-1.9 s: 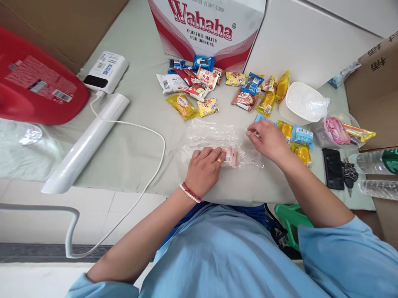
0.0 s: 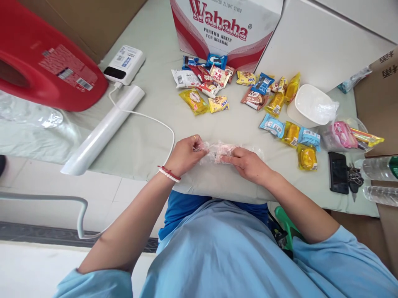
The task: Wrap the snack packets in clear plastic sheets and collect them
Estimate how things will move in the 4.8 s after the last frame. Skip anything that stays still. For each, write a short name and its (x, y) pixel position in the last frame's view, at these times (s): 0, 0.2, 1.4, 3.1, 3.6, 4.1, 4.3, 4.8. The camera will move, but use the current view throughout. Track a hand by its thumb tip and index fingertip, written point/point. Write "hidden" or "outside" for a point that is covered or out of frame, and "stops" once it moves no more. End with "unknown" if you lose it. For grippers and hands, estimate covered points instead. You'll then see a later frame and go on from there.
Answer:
pink snack packet: (226, 154) (229, 153) (241, 155) (387, 123) (372, 123) (361, 123) stops
clear plastic sheet: (226, 153) (231, 153) (243, 155) (392, 122) (373, 123) (361, 123) stops
left hand: (210, 150)/(201, 150) (227, 149)/(225, 150) (233, 155)/(234, 153) (208, 177)/(213, 168) (201, 175)/(208, 171) (201, 168)/(205, 166) stops
right hand: (233, 162)/(218, 160) (230, 162)/(221, 164) (257, 152)/(258, 152) (378, 130)/(370, 131) unknown

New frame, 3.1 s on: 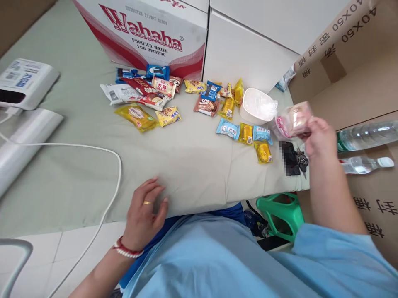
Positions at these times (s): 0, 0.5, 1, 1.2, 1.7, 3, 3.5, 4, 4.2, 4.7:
pink snack packet: (300, 118) (294, 118) (290, 118) stops
clear plastic sheet: (300, 118) (294, 118) (290, 118) stops
clear plastic sheet: hidden hidden hidden hidden (268, 102) (188, 182) (189, 185) (188, 184) (189, 187) (192, 188)
left hand: (167, 199)/(169, 188) (160, 199)/(167, 193) (159, 191)/(162, 187) (160, 191)/(163, 188) (160, 192)/(163, 188) (186, 183)/(184, 188) (179, 186)/(181, 193) (187, 194)/(186, 199) (174, 187)/(179, 193) (184, 194)/(182, 196)

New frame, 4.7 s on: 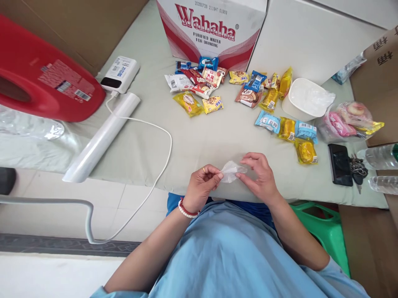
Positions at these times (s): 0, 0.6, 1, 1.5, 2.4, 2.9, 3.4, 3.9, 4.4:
clear plastic sheet: (230, 171) (236, 176) (229, 176) (228, 176) (223, 158) (222, 155) (222, 155) (217, 158) (227, 163)
left hand: (224, 173)/(219, 177) (218, 167)/(215, 172) (215, 165)/(210, 172) (209, 160)/(205, 173) (217, 163)/(217, 159) (210, 166)/(204, 162) (226, 170)/(227, 171) (177, 168)/(175, 172) (184, 155)/(185, 151)
right hand: (238, 172)/(238, 164) (241, 170)/(236, 171) (246, 167)/(242, 166) (245, 167)/(244, 169) (246, 166)/(248, 170) (244, 164)/(242, 168) (240, 168)/(236, 171) (255, 166)/(254, 174) (267, 170)/(266, 175)

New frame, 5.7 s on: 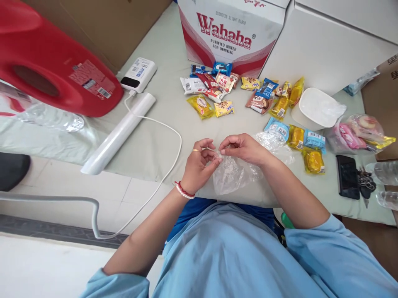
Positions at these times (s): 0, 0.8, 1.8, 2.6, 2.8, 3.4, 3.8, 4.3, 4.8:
clear plastic sheet: (239, 168) (236, 169) (231, 151) (230, 156) (229, 160) (236, 167) (235, 168) (229, 159) (235, 157)
left hand: (223, 159)/(214, 144) (220, 150)/(222, 157) (206, 138)/(203, 142) (203, 146)/(204, 129) (223, 135)/(218, 124) (211, 138)/(208, 149) (223, 149)/(224, 145) (198, 129)/(196, 131) (215, 146)/(217, 136)
right hand: (219, 153)/(219, 152) (226, 147)/(225, 147) (244, 168)/(237, 168) (245, 140)/(250, 133) (239, 147)/(238, 137) (264, 153)/(265, 147) (256, 150)/(254, 144) (260, 134)/(263, 143) (270, 129)/(271, 128)

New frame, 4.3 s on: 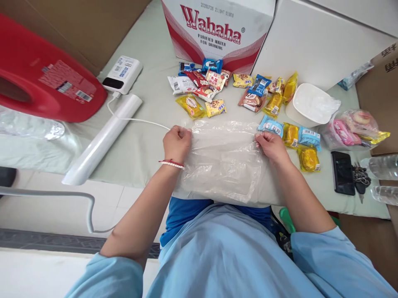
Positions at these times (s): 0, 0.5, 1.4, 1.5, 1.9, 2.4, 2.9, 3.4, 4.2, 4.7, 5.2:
yellow snack packet with black stripe: (215, 108) (215, 108) (215, 108) (215, 108) (215, 108) (215, 108) (219, 101) (223, 155) (222, 156) (222, 156) (221, 159)
yellow snack packet with black stripe: (243, 80) (243, 80) (243, 80) (243, 80) (243, 80) (243, 80) (243, 80) (243, 80) (238, 77) (226, 151) (223, 154)
left hand: (189, 130)/(188, 133) (208, 148)/(210, 137) (202, 149)/(208, 140) (201, 149)/(206, 141) (209, 152)/(209, 136) (201, 149)/(198, 132) stops
right hand: (255, 134)/(257, 143) (265, 128)/(265, 126) (200, 207)/(191, 200) (192, 228)/(183, 220) (232, 165)/(234, 146) (261, 151)/(258, 143) (223, 104)/(218, 98) (226, 154)/(221, 154) (238, 83)/(239, 79) (223, 147)/(218, 148) (223, 164)/(218, 145)

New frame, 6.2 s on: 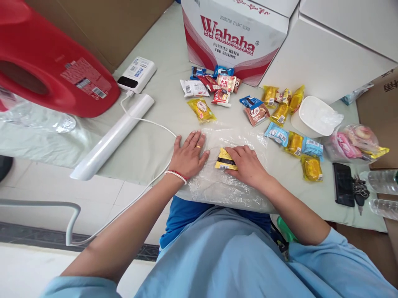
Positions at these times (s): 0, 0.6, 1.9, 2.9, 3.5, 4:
clear plastic sheet: (226, 167) (228, 167) (227, 151) (224, 158) (223, 161) (235, 160)
left hand: (208, 151)/(206, 134) (195, 198)/(203, 194) (231, 165)/(235, 159) (221, 170)/(227, 173) (208, 158)/(199, 152) (225, 164)/(229, 163)
right hand: (226, 170)/(224, 149) (259, 205)/(255, 200) (235, 133)/(235, 122) (236, 169)/(223, 164) (230, 177)/(223, 169) (230, 176)/(224, 174)

